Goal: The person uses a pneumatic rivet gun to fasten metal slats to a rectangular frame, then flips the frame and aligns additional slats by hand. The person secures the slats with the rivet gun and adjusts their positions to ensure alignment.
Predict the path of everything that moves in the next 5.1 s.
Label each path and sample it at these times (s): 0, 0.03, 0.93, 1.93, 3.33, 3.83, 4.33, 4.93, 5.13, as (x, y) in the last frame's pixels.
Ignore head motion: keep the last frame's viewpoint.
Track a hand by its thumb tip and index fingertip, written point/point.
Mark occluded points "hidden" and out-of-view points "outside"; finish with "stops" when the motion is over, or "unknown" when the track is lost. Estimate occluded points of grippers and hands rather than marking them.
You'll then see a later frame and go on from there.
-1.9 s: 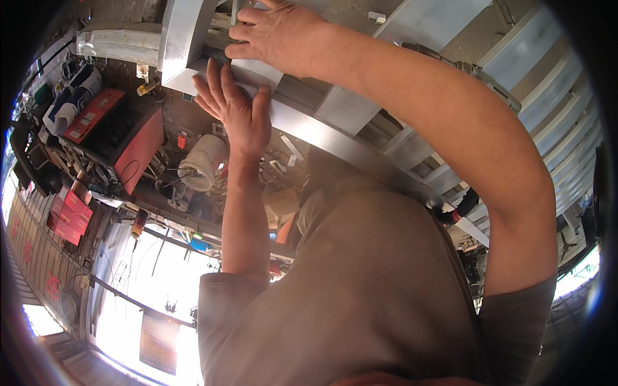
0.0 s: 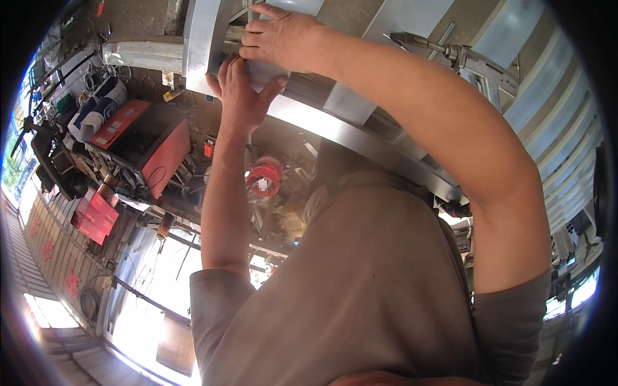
silver gun tool with red handle: (478, 66) (478, 66) (478, 66) (479, 66) (433, 114) (349, 66) stops
left hand: (285, 84)/(247, 56) (285, 84)/(246, 56) (285, 82)/(244, 55) (290, 41)/outside unknown
right hand: (288, 58)/(249, 51) (288, 57)/(249, 51) (281, 67)/(252, 47) (494, 130)/(499, 118) (432, 151)/(421, 125) (328, 91)/(336, 88) (323, 89)/(328, 92) (323, 94)/(326, 90) (324, 95)/(327, 90)

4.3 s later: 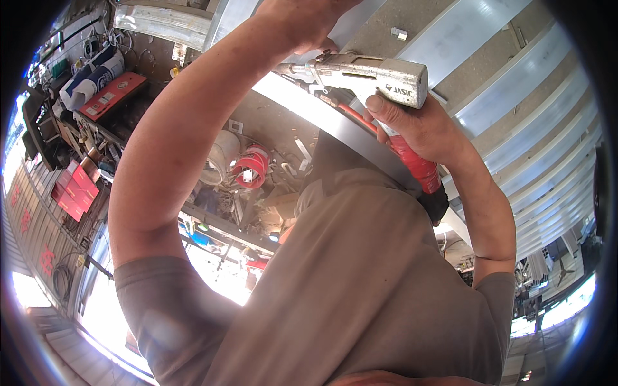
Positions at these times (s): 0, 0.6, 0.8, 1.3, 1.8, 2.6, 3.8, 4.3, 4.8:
silver gun tool with red handle: (375, 77) (373, 77) (375, 77) (380, 81) (385, 85) (393, 92) (404, 104) (410, 109) (415, 114)
right hand: (368, 98)/(363, 100) (366, 103)/(360, 98) (367, 104)/(361, 98) (370, 109)/(366, 102) (378, 112)/(369, 100) (386, 121)/(378, 113) (399, 135)/(388, 116) (405, 141)/(393, 117) (406, 144)/(403, 136)

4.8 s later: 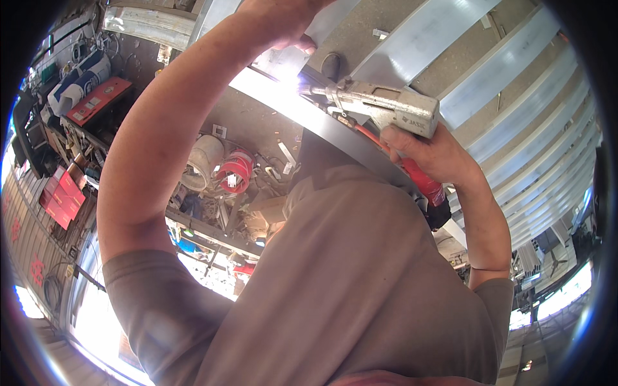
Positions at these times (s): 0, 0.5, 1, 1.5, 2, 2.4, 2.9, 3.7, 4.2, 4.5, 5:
silver gun tool with red handle: (393, 107) (464, 147) (451, 231) (435, 312) (410, 322) (419, 330) (440, 336) (498, 292) (509, 254) (507, 246) (501, 241)
left hand: (316, 38)/outside (139, 24)/(160, 32) (333, 165)/(326, 160) (382, 252)/(395, 240) (390, 294)/(396, 287) (412, 302)/(415, 293) (438, 241)/(442, 234) (440, 231)/(437, 225) (434, 243)/(430, 237) (429, 251)/(427, 246) (424, 248)/(420, 244)
right hand: (383, 133)/(380, 126) (458, 174)/(447, 143) (423, 247)/(440, 213) (426, 302)/(435, 279) (408, 314)/(415, 301) (419, 317)/(422, 310) (440, 323)/(442, 318) (487, 288)/(487, 286) (501, 251)/(502, 249) (500, 242)/(500, 241) (498, 238)/(499, 237)

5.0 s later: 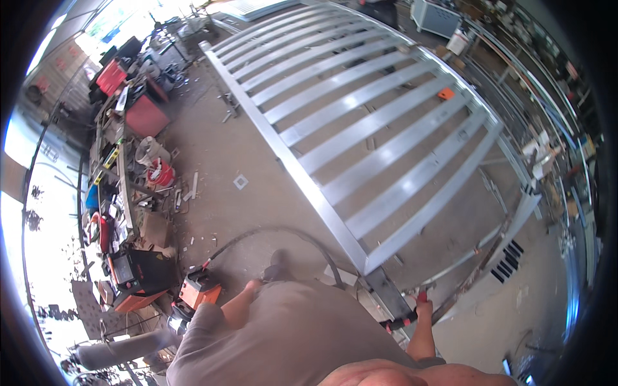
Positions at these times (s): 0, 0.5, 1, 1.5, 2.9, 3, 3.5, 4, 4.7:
slatted rectangular metal frame: (348, 96) (348, 96) (348, 96) (348, 96) (338, 90) (340, 89) (343, 91) (336, 90) (338, 88)
left hand: (265, 287)/(262, 286) (244, 248)/(243, 248) (226, 231)/(227, 230) (215, 146)/(215, 146) (244, 67)/(240, 74) (245, 67)/(240, 75) (245, 67)/(241, 73) stops
right hand: (417, 298)/(424, 303) (402, 272)/(412, 273) (308, 163)/(321, 164) (295, 121)/(298, 134) (305, 129)/(300, 146) (305, 131)/(301, 149) (307, 132)/(304, 149) stops

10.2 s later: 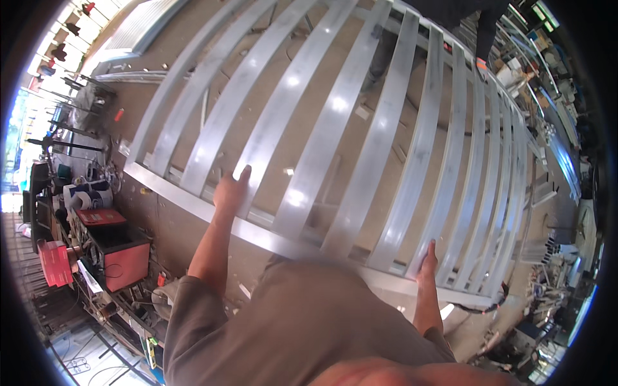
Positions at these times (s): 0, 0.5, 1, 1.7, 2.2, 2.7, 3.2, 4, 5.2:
slatted rectangular metal frame: (367, 121) (387, 131) (400, 156) (381, 147) (387, 162) (397, 180) outside (474, 14) (422, 63)
left hand: (248, 170)/(232, 174) (244, 169)/(233, 172) (238, 183)/(214, 156) (289, 263)/(287, 257) (274, 148)/(272, 121) (297, 143)/(263, 101) outside (316, 2)/(303, 0) (299, 85)/(312, 82)
right hand: (432, 240)/(422, 242) (441, 247)/(434, 253) (453, 263)/(457, 260) (474, 257)/(480, 253) (486, 254)/(492, 248) (504, 253)/(498, 256) unknown

